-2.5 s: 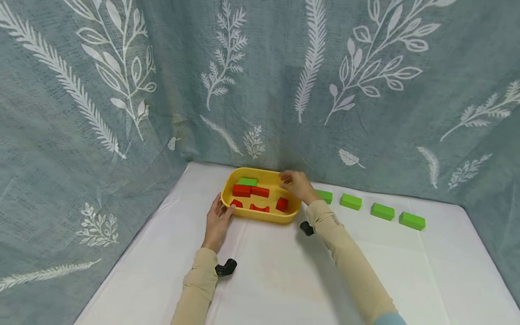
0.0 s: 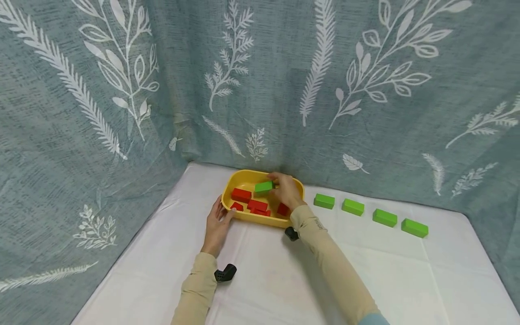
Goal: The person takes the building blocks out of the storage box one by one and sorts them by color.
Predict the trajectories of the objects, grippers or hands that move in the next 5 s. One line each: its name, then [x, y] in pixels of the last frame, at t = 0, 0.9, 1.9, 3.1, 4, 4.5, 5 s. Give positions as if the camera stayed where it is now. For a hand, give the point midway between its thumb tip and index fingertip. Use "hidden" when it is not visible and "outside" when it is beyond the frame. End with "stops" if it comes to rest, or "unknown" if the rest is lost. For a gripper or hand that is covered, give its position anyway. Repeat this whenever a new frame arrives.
green rectangular block: [264, 187] [289, 191] [333, 195] [422, 220] [453, 238] stops
right hand: [259, 183] [283, 186] [326, 191] [411, 215] [439, 233] [438, 232] [409, 212]

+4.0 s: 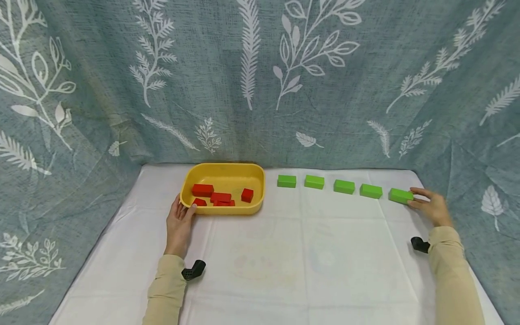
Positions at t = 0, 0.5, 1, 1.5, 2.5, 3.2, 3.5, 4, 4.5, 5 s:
small red cube: [247, 195] [247, 195] [247, 195] [247, 195] [245, 195] [253, 181] [267, 178] [281, 185] [281, 199] [280, 199]
right hand: [393, 193] [392, 193] [364, 179] [289, 178] [236, 189] [243, 173] [259, 171] [273, 177] [272, 190] [264, 187]

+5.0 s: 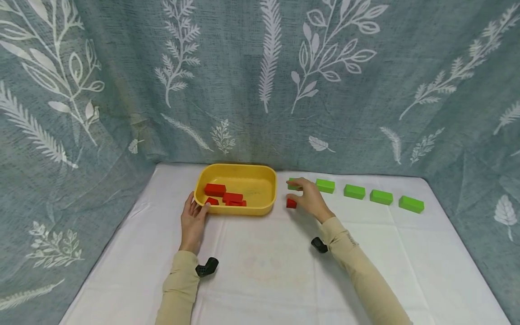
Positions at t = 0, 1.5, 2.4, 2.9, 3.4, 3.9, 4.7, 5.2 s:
red arch block: [236, 203] [239, 203] [254, 193] [273, 186] [292, 186] [308, 193] [317, 203] [317, 203]
right hand: [276, 189] [232, 194] [249, 187] [269, 180] [289, 182] [303, 188] [312, 198] [313, 198]

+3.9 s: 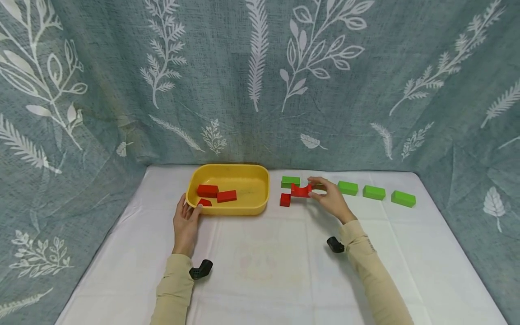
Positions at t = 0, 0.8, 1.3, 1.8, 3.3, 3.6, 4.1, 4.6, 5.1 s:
red arch block: [301, 191] [311, 201] stops
flat red rectangular block: [227, 196] [227, 196] [227, 196] [227, 196] [227, 196] [227, 195] [227, 196] [240, 192] [257, 185]
right hand: [296, 186] [305, 196] [307, 196] [298, 187] [227, 189] [223, 191] [222, 191] [232, 187] [251, 179]

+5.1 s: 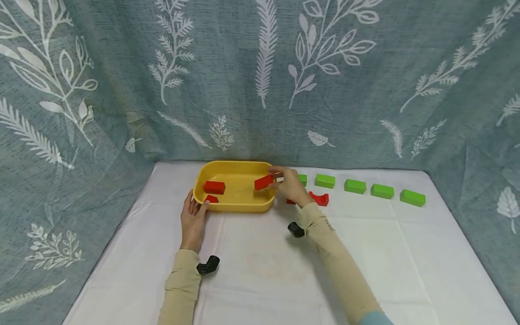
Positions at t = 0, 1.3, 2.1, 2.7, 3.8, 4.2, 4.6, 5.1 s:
flat red rectangular block: [264, 182] [323, 184] [345, 196] [348, 202] stops
right hand: [258, 176] [318, 182] [340, 194] [342, 199] [335, 189] [317, 184] [292, 180] [260, 180]

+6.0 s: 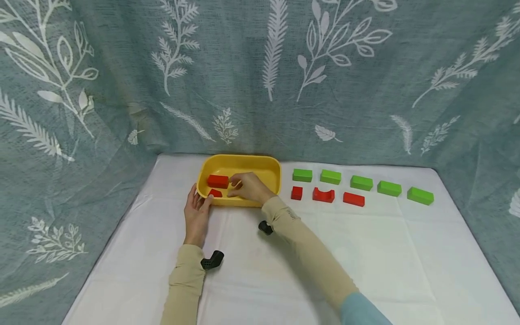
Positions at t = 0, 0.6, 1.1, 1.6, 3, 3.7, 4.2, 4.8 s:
small red cube: [215, 193] [215, 191] [220, 190] [235, 185] [279, 177] [316, 178] [352, 185] [378, 194]
right hand: [219, 188] [205, 191] [209, 187] [224, 179] [270, 172] [307, 173] [341, 180] [367, 189]

